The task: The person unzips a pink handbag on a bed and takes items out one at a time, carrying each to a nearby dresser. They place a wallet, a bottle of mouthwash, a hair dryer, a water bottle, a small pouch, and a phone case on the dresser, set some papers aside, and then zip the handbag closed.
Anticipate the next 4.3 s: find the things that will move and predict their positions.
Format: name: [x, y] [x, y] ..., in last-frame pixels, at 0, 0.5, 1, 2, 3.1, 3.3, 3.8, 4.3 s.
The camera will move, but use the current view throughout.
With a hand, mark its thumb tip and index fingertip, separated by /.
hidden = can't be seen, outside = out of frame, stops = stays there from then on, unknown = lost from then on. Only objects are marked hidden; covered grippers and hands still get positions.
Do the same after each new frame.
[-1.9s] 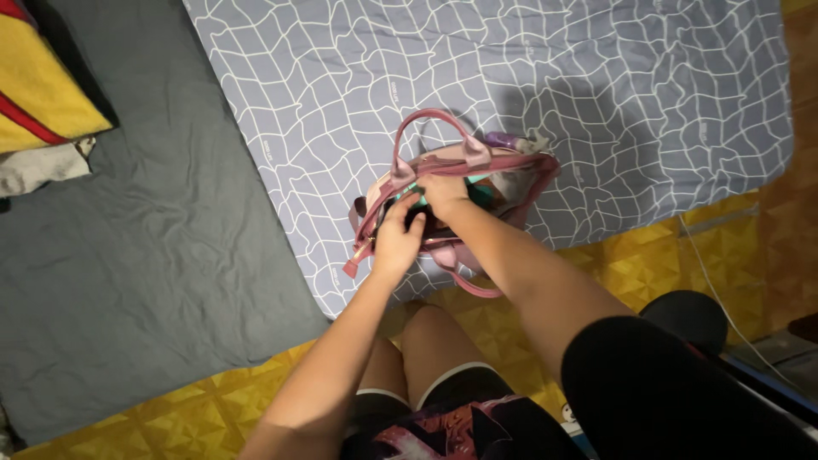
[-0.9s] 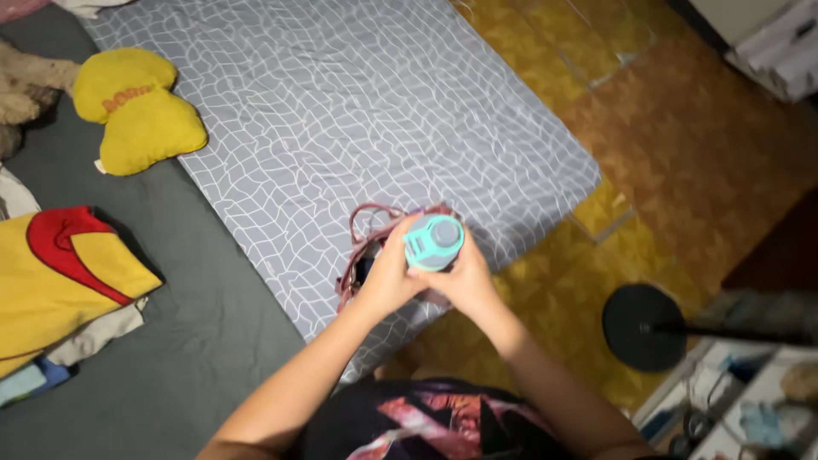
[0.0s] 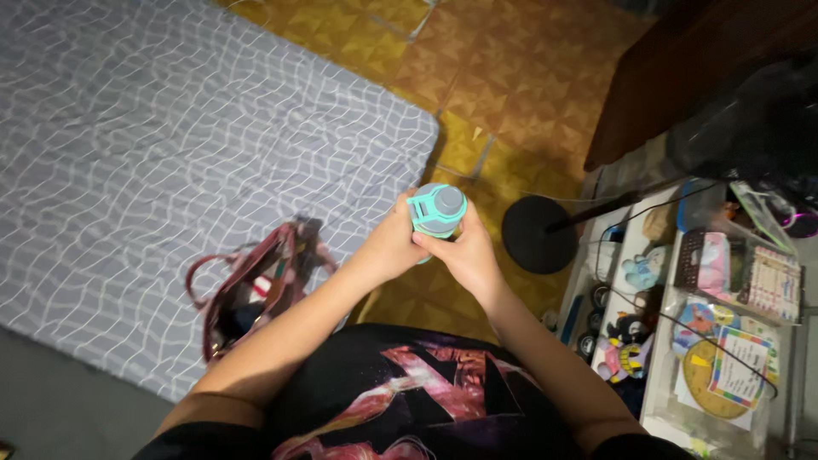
teal water bottle: [437, 213] [518, 243] [571, 385] outside outside outside outside hidden
left hand: [433, 244]/[418, 187] [509, 271]/[509, 213] [539, 402]/[581, 358] outside outside outside outside unknown
right hand: [416, 237]/[439, 194] [495, 259]/[531, 226] [539, 383]/[598, 379] outside outside outside outside unknown

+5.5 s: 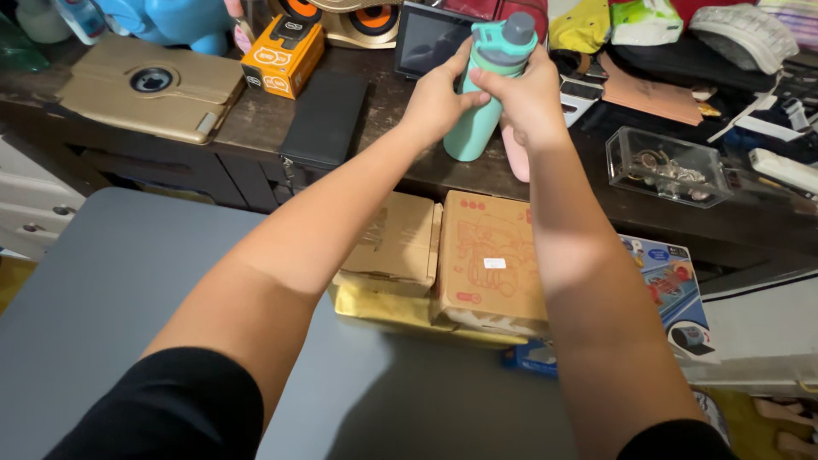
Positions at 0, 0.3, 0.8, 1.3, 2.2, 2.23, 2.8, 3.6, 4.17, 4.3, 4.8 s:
teal water bottle: [488, 89] [489, 87] [476, 114] stops
left hand: [488, 101]/[474, 27] [484, 106]/[469, 40] [446, 229]/[424, 177] [228, 443]/[225, 391] outside outside outside outside outside outside outside
right hand: [477, 72]/[497, 38] [480, 65]/[504, 30] [459, 196]/[496, 170] [231, 415]/[235, 383] outside outside outside outside outside outside outside

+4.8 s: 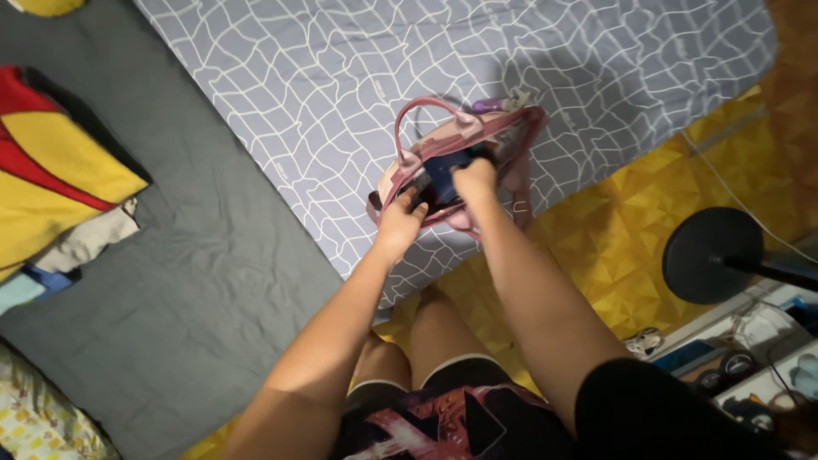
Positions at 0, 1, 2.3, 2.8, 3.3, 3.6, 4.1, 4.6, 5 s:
small navy wallet: [449, 175] outside outside outside outside outside outside hidden hidden
left hand: [425, 204]/[414, 187] outside outside outside outside outside outside outside [517, 446]/[522, 408]
right hand: [453, 168]/[464, 171] outside outside outside outside outside outside outside outside

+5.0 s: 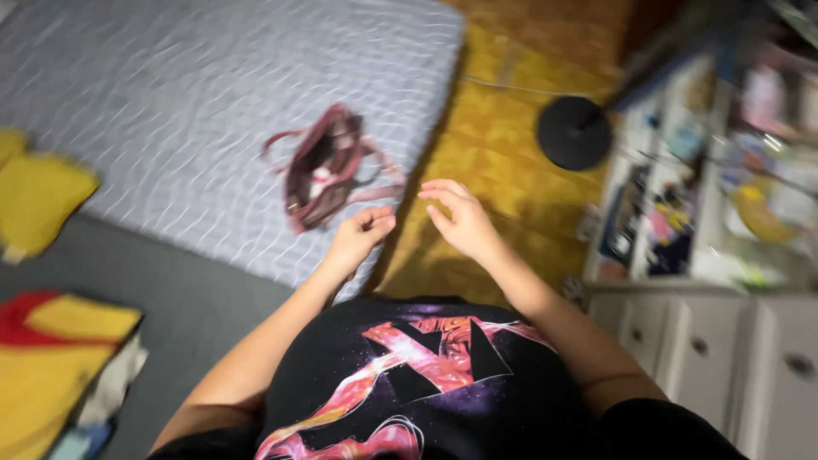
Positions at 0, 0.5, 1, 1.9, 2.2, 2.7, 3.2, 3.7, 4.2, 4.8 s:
pink handbag: [326, 169] [326, 169] [324, 166] [337, 181] [325, 162] [349, 165] stops
orange patterned pouch: hidden [327, 162] [327, 162] [328, 176] [314, 158] [366, 95] [552, 208] outside outside outside
left hand: [390, 224]/[391, 213] [314, 217]/[316, 214] [314, 175]/[313, 178] [316, 176]/[315, 185] [290, 173]/[303, 178] [353, 142]/[359, 135] [502, 223]/[514, 219] [568, 439]/[575, 439] outside outside
right hand: [430, 210]/[423, 197] [336, 192]/[327, 186] [335, 158]/[330, 158] [317, 166]/[314, 165] [327, 140]/[309, 143] [371, 112]/[368, 98] [535, 228]/[548, 214] outside outside outside

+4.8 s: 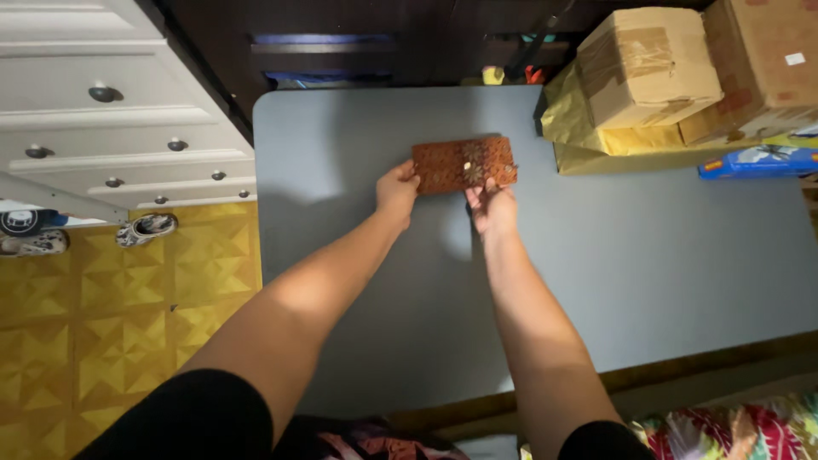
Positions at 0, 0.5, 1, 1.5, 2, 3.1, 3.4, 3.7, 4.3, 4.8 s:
orange patterned pouch: [463, 165] [475, 137] [473, 139] [473, 139] [473, 139] hidden hidden hidden hidden hidden
left hand: [417, 177]/[412, 162] [430, 152]/[422, 133] [420, 174]/[412, 159] [191, 366]/[194, 326] outside outside outside outside outside outside
right hand: [491, 182]/[493, 177] [498, 154]/[501, 145] [494, 184]/[505, 176] [358, 288]/[355, 275] [57, 429]/[39, 428] outside outside outside outside outside

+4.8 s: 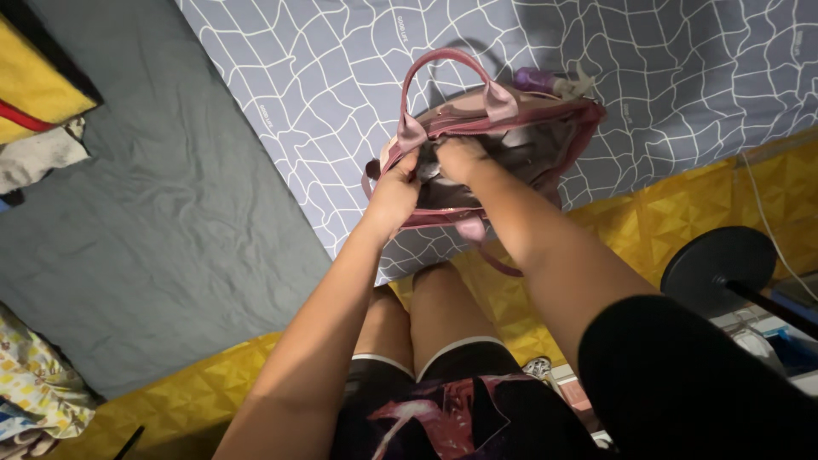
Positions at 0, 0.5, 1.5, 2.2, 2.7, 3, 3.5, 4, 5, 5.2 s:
bunch of pink, white and red packets: [431, 169] [451, 188] [471, 188] [460, 236] [409, 248] [406, 246] [410, 236] [457, 250] outside outside
left hand: [420, 183]/[424, 144] [454, 212]/[436, 173] [439, 224]/[453, 206] [419, 279]/[415, 244] [409, 254]/[406, 227] [406, 255]/[404, 230] [412, 249]/[403, 221] [466, 268]/[441, 208] outside outside
right hand: [445, 168]/[443, 156] [467, 191]/[455, 178] [455, 123]/[457, 102] [505, 248]/[492, 209] [442, 189]/[438, 183] [433, 149]/[432, 135] [442, 162]/[433, 136] [542, 271]/[548, 250] outside outside

